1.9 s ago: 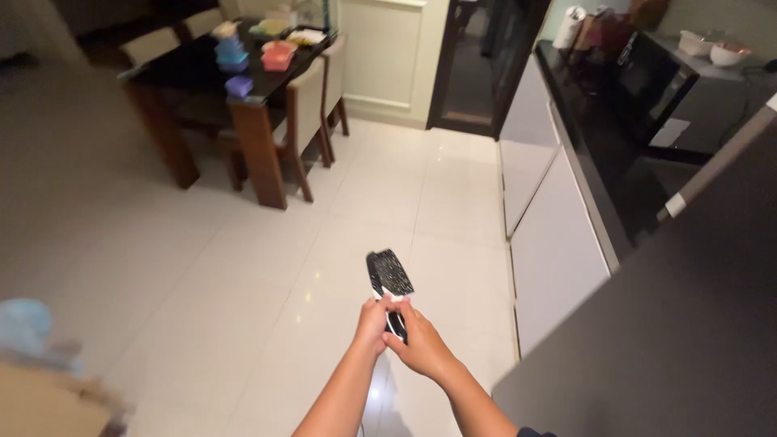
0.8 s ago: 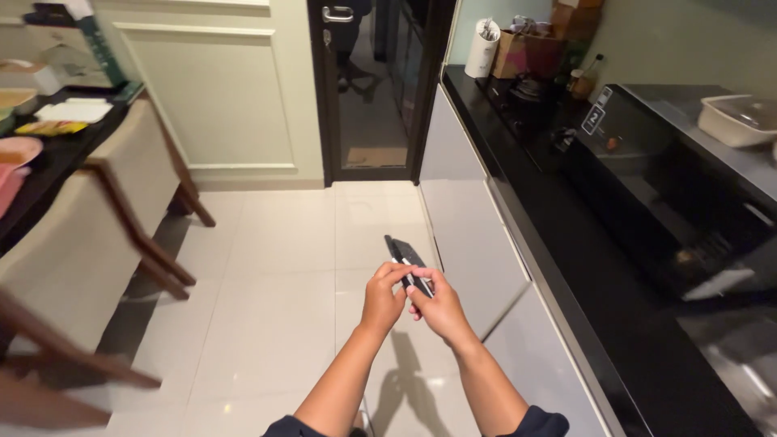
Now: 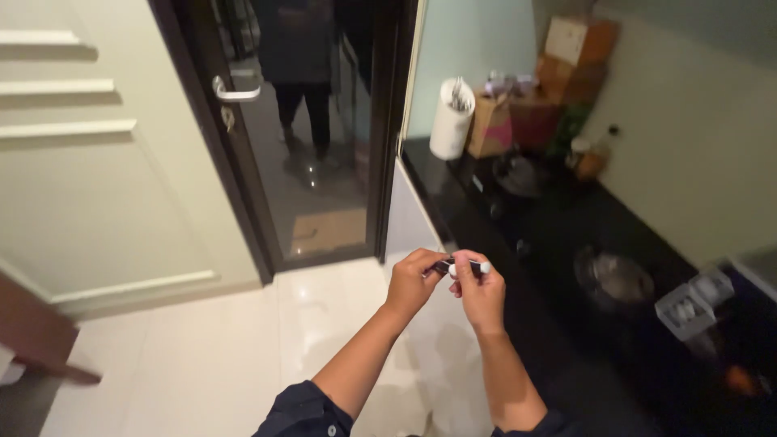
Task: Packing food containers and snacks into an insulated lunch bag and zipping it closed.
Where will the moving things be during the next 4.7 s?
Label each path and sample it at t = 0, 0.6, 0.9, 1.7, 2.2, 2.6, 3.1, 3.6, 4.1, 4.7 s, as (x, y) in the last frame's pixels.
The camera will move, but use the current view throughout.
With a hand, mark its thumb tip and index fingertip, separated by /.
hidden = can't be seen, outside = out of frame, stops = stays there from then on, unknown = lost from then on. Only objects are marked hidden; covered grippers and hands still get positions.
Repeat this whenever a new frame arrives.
narrow black knife with black and white handle: (447, 266) (450, 144) (462, 150) (552, 187) (592, 204) (592, 204) (592, 204) hidden hidden hidden
wide black cleaver with black and white handle: (472, 267) (535, 125) (529, 152) (587, 192) (609, 191) (603, 200) (529, 161) hidden hidden hidden
left hand: (444, 267)/(450, 258) (454, 144)/(448, 142) (473, 152)/(467, 148) (565, 194)/(551, 193) (559, 214)/(544, 215) (563, 217)/(555, 222) (491, 196)/(490, 197) (340, 186)/(342, 186) (156, 244)/(176, 246) outside
right hand: (461, 254)/(455, 255) (555, 109)/(553, 116) (545, 126)/(544, 138) (608, 157)/(603, 171) (625, 161)/(622, 175) (607, 174)/(610, 190) (512, 200)/(509, 200) (343, 168)/(352, 171) (168, 248)/(170, 252) (33, 281)/(17, 289)

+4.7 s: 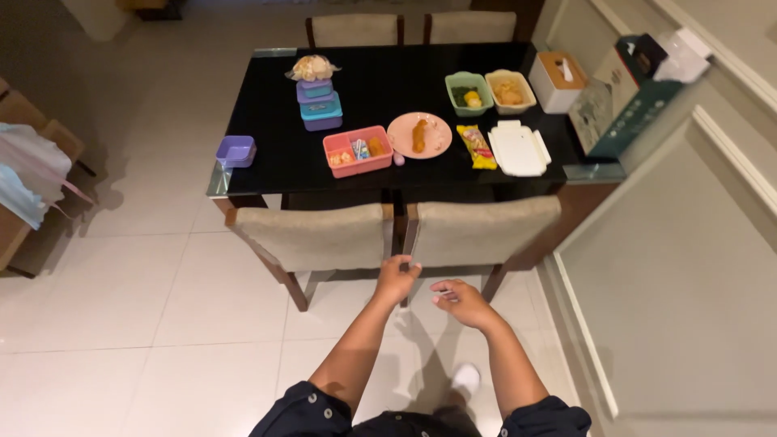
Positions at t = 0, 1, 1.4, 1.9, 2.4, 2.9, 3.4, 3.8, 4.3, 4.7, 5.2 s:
yellow snack packet: (476, 147) (455, 150) (360, 150) (349, 180) (333, 191) (389, 197) (443, 214) (379, 187) (311, 218) (314, 202) (298, 214)
white lunch box lid with fruit print: (518, 148) (518, 148) (518, 148) (518, 148) (518, 148) (518, 148) (505, 179) (438, 104) (347, 130) (343, 161) (328, 165)
left hand: (420, 265)/(411, 258) (394, 186)/(390, 187) (370, 160)/(372, 168) (362, 186)/(356, 188) (336, 185)/(330, 190) (395, 186)/(386, 195) (448, 201)/(438, 209) (377, 165)/(363, 175) (311, 197)/(296, 203) (309, 186)/(297, 185) (324, 205)/(313, 205)
right hand: (434, 300)/(430, 288) (461, 179)/(471, 168) (386, 180)/(387, 166) (356, 201)/(361, 191) (363, 189)/(361, 194) (404, 203)/(403, 200) (481, 215)/(491, 207) (452, 143)/(456, 136) (384, 145)/(376, 144) (369, 165)/(363, 168) (350, 184)/(354, 178)

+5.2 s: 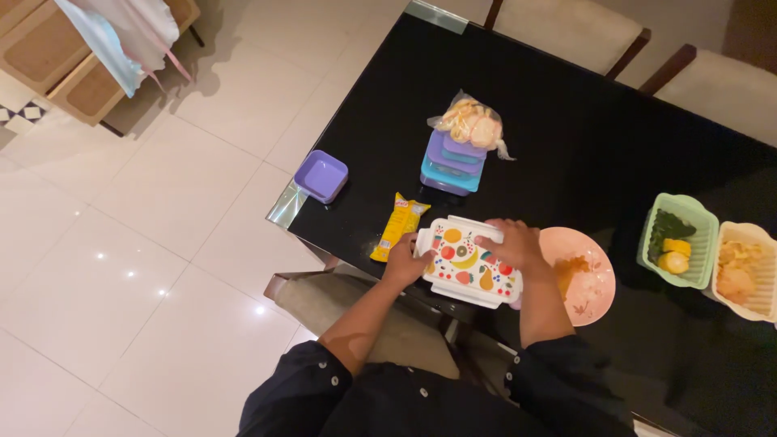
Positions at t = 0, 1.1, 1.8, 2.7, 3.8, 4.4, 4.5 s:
yellow snack packet: (399, 227) (399, 227) (399, 227) (399, 227) (399, 227) (461, 217) (480, 216)
white lunch box lid with fruit print: (471, 261) (440, 247) (456, 237) (467, 242) (527, 81) (492, 53) (492, 53)
pink compartment lunch box: hidden hidden hidden hidden (537, 121) (464, 44) (464, 44)
left hand: (434, 251)/(420, 236) (416, 256)/(404, 224) (426, 247)/(411, 217) (431, 247)/(415, 226) (430, 133)/(431, 130) (481, 180)/(455, 184) (500, 184)/(466, 184)
right hand: (478, 238)/(486, 225) (434, 233)/(454, 224) (430, 279)/(443, 213) (483, 249)/(509, 251) (554, 100)/(568, 110) (476, 221)/(474, 191) (480, 223)/(481, 199)

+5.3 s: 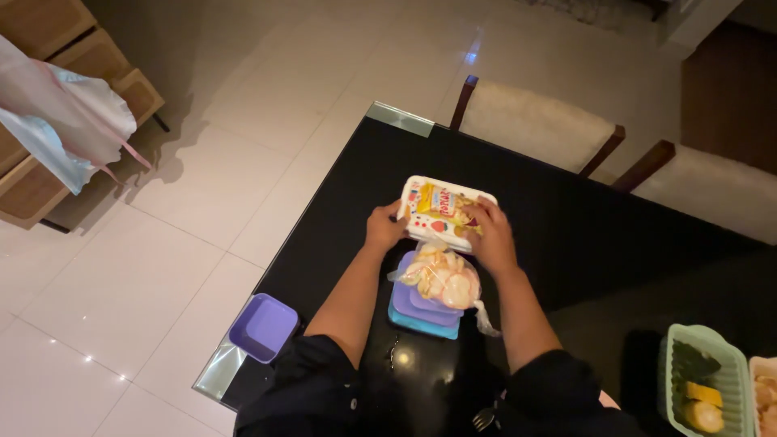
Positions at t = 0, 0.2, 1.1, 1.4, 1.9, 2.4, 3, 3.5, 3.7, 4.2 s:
yellow snack packet: (447, 204) (451, 205) (481, 185) (481, 185) hidden hidden hidden hidden hidden hidden
white lunch box lid with fruit print: (444, 215) (456, 214) (479, 190) (479, 190) hidden hidden hidden hidden hidden hidden
small open purple container: (263, 328) (263, 328) (263, 328) (318, 300) outside outside hidden hidden hidden hidden
left hand: (408, 218)/(402, 201) (424, 219)/(412, 204) (342, 326)/(335, 310) (291, 344)/(282, 333) outside outside unknown
right hand: (463, 230)/(461, 206) (466, 229)/(470, 201) (349, 305)/(342, 271) (326, 326)/(333, 316) outside outside unknown

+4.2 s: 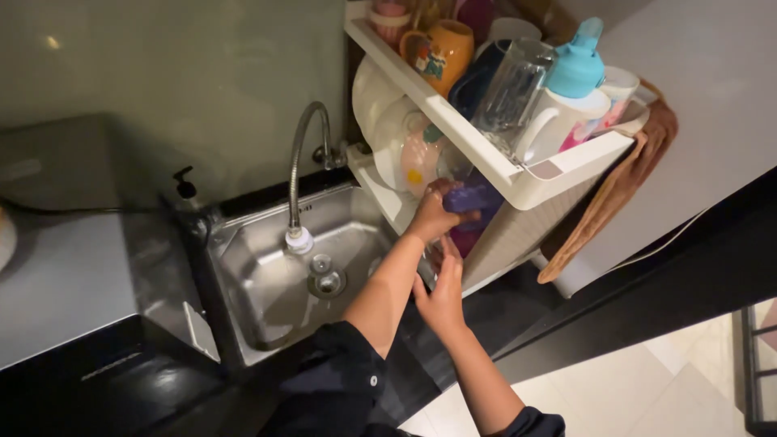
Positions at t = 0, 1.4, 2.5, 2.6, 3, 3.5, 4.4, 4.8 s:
small open purple container: (474, 199) (380, 229) (478, 217) (478, 217) hidden hidden hidden hidden
left hand: (478, 216)/(460, 187) (379, 241)/(359, 233) (442, 234)/(440, 219) (432, 248)/(432, 233) (460, 365)/(463, 358) outside (711, 318)/(697, 298) (651, 258)/(634, 242)
right hand: (412, 272)/(442, 235) (426, 357)/(425, 326) (424, 328)/(440, 291) (426, 332)/(439, 295) (462, 362)/(461, 358) outside (724, 324)/(720, 316) (665, 264)/(661, 258)

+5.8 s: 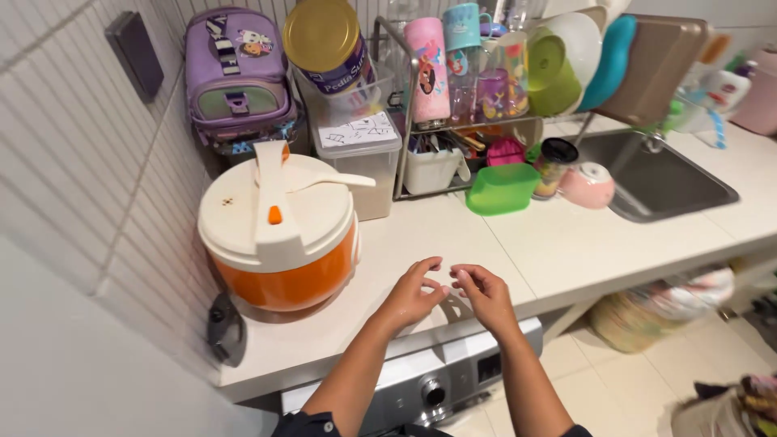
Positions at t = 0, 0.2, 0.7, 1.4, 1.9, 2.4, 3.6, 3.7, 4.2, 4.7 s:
purple cartoon insulated lunch bag: (239, 73) (239, 73) (239, 73) (239, 73) (239, 73) (239, 73) (305, 75) (309, 83) (368, 148) outside
left hand: (445, 291)/(438, 261) (428, 284)/(416, 256) (407, 277)/(381, 262) (391, 288)/(387, 282) (384, 274)/(378, 268) (398, 244)/(384, 222) (279, 162)/(255, 137) (283, 152)/(257, 123) (321, 208)/(275, 190) outside
right hand: (459, 273)/(451, 269) (443, 238)/(423, 254) (414, 241)/(392, 239) (415, 263)/(412, 267) (395, 271)/(391, 238) (375, 220)/(368, 195) (302, 72)/(297, 65) (322, 81)/(307, 48) (375, 187)/(395, 165) outside

